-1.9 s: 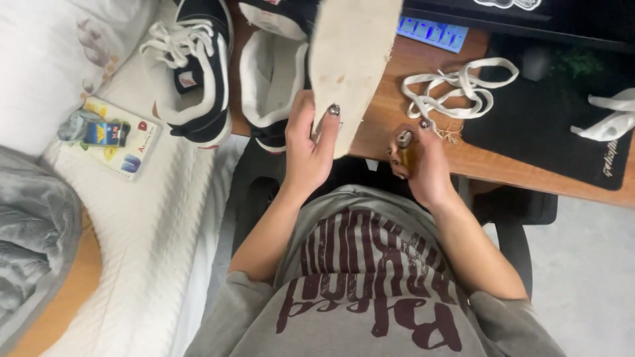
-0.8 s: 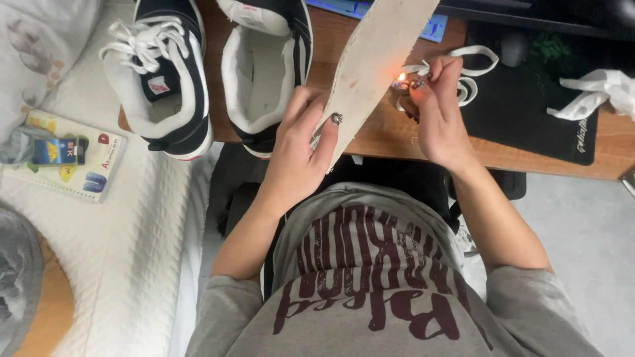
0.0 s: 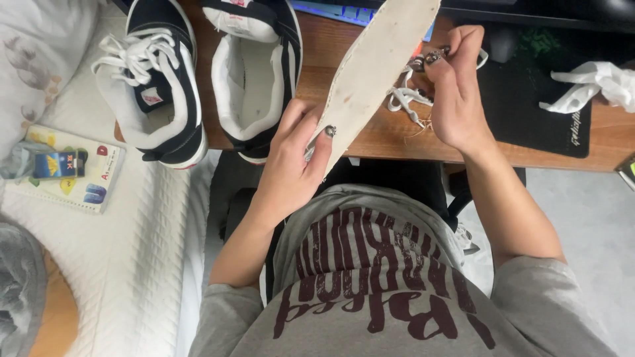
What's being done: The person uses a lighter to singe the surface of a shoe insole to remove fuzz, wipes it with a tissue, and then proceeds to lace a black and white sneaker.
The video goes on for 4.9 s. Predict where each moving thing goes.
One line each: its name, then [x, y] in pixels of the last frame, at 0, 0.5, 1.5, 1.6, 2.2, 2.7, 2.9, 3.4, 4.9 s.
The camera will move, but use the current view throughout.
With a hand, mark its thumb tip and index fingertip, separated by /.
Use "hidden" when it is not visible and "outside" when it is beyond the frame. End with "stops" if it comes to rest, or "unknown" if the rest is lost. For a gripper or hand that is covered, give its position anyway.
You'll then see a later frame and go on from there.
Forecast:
beige shoe insole: [373, 69] [373, 77] [368, 81] [362, 77] [354, 71] [358, 72] [363, 72] [368, 74] [365, 79]
yellow lighter: [429, 63] [462, 28] [460, 76] [499, 46] [403, 112] [400, 109] [406, 101] [424, 71] [434, 94]
left hand: [324, 130]/[335, 118] [326, 134]/[338, 116] [334, 132]/[346, 109] [328, 127]/[338, 115] [322, 126]/[330, 115] [323, 128]/[334, 114] [324, 129]/[335, 118] [326, 131]/[336, 118] [332, 129]/[343, 118]
right hand: [437, 61]/[448, 59] [471, 33]/[484, 21] [423, 72]/[434, 92] [453, 54]/[461, 48] [413, 99]/[409, 91] [411, 99]/[414, 96] [417, 91]/[420, 85] [442, 66]/[448, 58] [393, 94]/[404, 96]

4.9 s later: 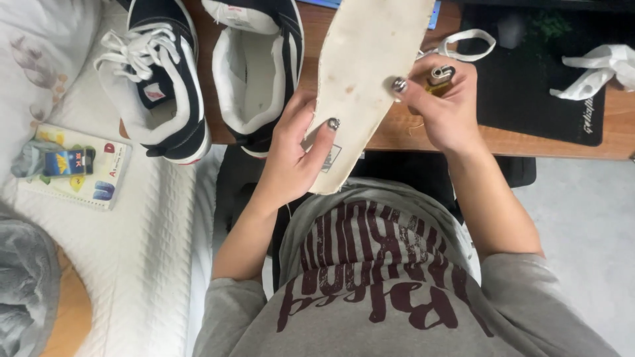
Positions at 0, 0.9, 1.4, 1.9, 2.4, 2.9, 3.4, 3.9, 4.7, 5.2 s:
beige shoe insole: [365, 69] [365, 71] [360, 69] [373, 64] [380, 65] [379, 62] [374, 63] [367, 69] [381, 80] [371, 75]
yellow lighter: [438, 83] [444, 97] [429, 120] [408, 110] [406, 109] [408, 102] [411, 103] [464, 94] [473, 109] [454, 122]
left hand: [332, 121]/[343, 109] [329, 124]/[341, 108] [327, 121]/[332, 115] [326, 126]/[337, 115] [330, 128]/[341, 113] [329, 126]/[341, 110] [329, 124]/[339, 111] [328, 135]/[329, 116] [342, 140]/[346, 117] [346, 132]/[351, 116]
right hand: [395, 84]/[406, 85] [404, 90]/[403, 90] [396, 116]/[394, 111] [418, 100]/[403, 124] [410, 95]/[401, 120] [415, 87]/[399, 113] [426, 86]/[395, 107] [463, 97]/[485, 79] [481, 101]/[506, 104] [459, 122]/[484, 115]

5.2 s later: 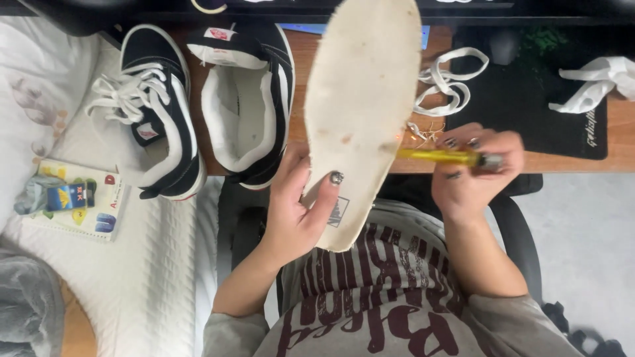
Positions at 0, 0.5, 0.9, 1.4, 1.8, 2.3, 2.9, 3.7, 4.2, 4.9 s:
beige shoe insole: [358, 117] [370, 120] [368, 125] [372, 126] [376, 129] [374, 130] [373, 127] [367, 122] [315, 101] [312, 100]
yellow lighter: [449, 157] [446, 143] [463, 98] [485, 141] [455, 150] [445, 158] [451, 145] [505, 98] [405, 144] [386, 160]
left hand: [335, 177]/[340, 157] [340, 174]/[345, 155] [343, 169]/[349, 141] [345, 170]/[352, 155] [347, 175]/[354, 155] [345, 179]/[352, 148] [339, 175]/[348, 157] [332, 174]/[339, 162] [304, 148]/[307, 135] [305, 147]/[306, 118]
right hand: [453, 158]/[479, 148] [457, 130]/[486, 132] [463, 108]/[486, 116] [486, 150]/[505, 135] [463, 134]/[486, 135] [448, 148]/[470, 141] [447, 151]/[468, 143] [494, 99]/[507, 117] [397, 148]/[396, 131] [389, 149]/[385, 138]

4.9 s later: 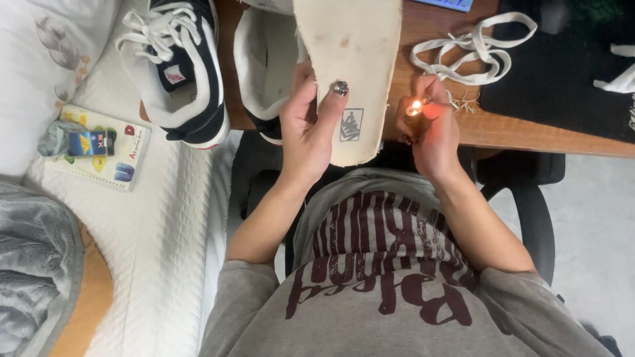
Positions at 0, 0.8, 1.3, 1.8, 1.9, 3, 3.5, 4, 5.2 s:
beige shoe insole: [353, 40] [366, 42] [361, 44] [351, 57] [352, 56] [292, 41] [297, 42] [288, 45] [289, 50]
yellow lighter: [417, 121] [407, 119] [449, 101] [521, 150] [491, 157] [401, 135] [432, 131] [419, 126] [394, 116]
left hand: [340, 91]/[344, 61] [347, 97]/[354, 69] [350, 97]/[357, 80] [335, 131]/[336, 140] [339, 125]/[346, 118] [293, 96]/[279, 65] [303, 88]/[286, 54] [312, 91]/[269, 53] [332, 101]/[327, 77]
right hand: [421, 109]/[418, 97] [415, 117]/[427, 109] [451, 111]/[471, 87] [531, 153]/[545, 144] [493, 159]/[516, 151] [396, 144]/[398, 123] [397, 123]/[402, 113] [386, 122]/[388, 108] [402, 108]/[386, 132]

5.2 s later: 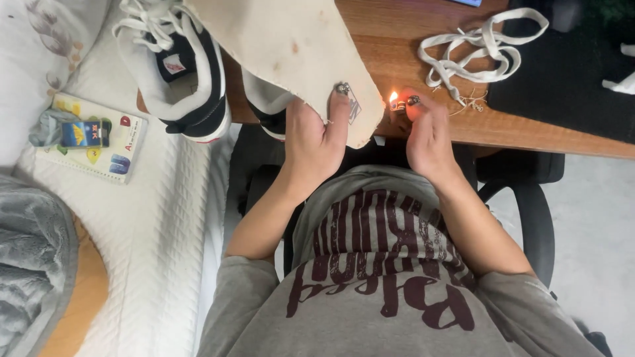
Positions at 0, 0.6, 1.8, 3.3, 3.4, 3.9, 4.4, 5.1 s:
beige shoe insole: [294, 42] [298, 42] [284, 42] [235, 113] [233, 155] [253, 199] [260, 143] [320, 103]
yellow lighter: [401, 113] [400, 117] [401, 118] [441, 145] [454, 172] [486, 185] [504, 149] [508, 104]
left hand: [338, 96]/[333, 70] [338, 96]/[332, 66] [337, 93]/[334, 61] [340, 146]/[277, 115] [327, 178]/[272, 152] [358, 200]/[315, 177] [359, 165]/[333, 133] [327, 131]/[315, 104]
right hand: [410, 105]/[392, 129] [407, 109]/[390, 125] [412, 115]/[390, 122] [427, 171]/[420, 132] [425, 199]/[428, 159] [424, 191]/[441, 176] [438, 157]/[477, 104] [450, 100]/[456, 85]

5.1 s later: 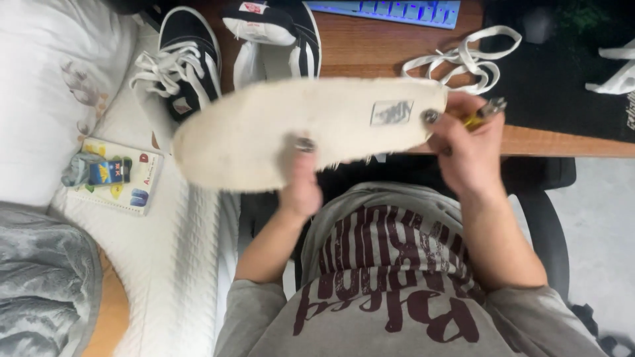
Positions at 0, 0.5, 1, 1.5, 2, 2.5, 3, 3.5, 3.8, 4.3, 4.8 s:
beige shoe insole: [310, 127] [359, 133] [360, 113] [360, 117] [360, 117] [359, 117] [370, 148] [361, 110] [363, 111] [354, 96] [342, 83]
yellow lighter: [482, 114] [510, 65] [447, 96] [446, 96] [428, 106] [419, 115] [549, 95] [448, 124] [418, 135] [409, 137] [380, 155]
left hand: [320, 152]/[306, 129] [322, 161]/[306, 152] [317, 141]/[319, 136] [317, 147]/[322, 138] [318, 145]/[321, 141] [319, 144]/[321, 141] [313, 181]/[318, 169] [312, 159]/[312, 146] [316, 154]/[318, 147] [318, 137]/[315, 136] [309, 132]/[310, 129]
right hand: [429, 115]/[433, 101] [458, 60]/[453, 53] [457, 77]/[440, 105] [459, 78]/[439, 91] [435, 94]/[421, 107] [430, 101]/[416, 109] [594, 90]/[570, 68] [445, 124]/[443, 115] [426, 114]/[410, 128] [419, 120]/[400, 132] [379, 144]/[364, 157]

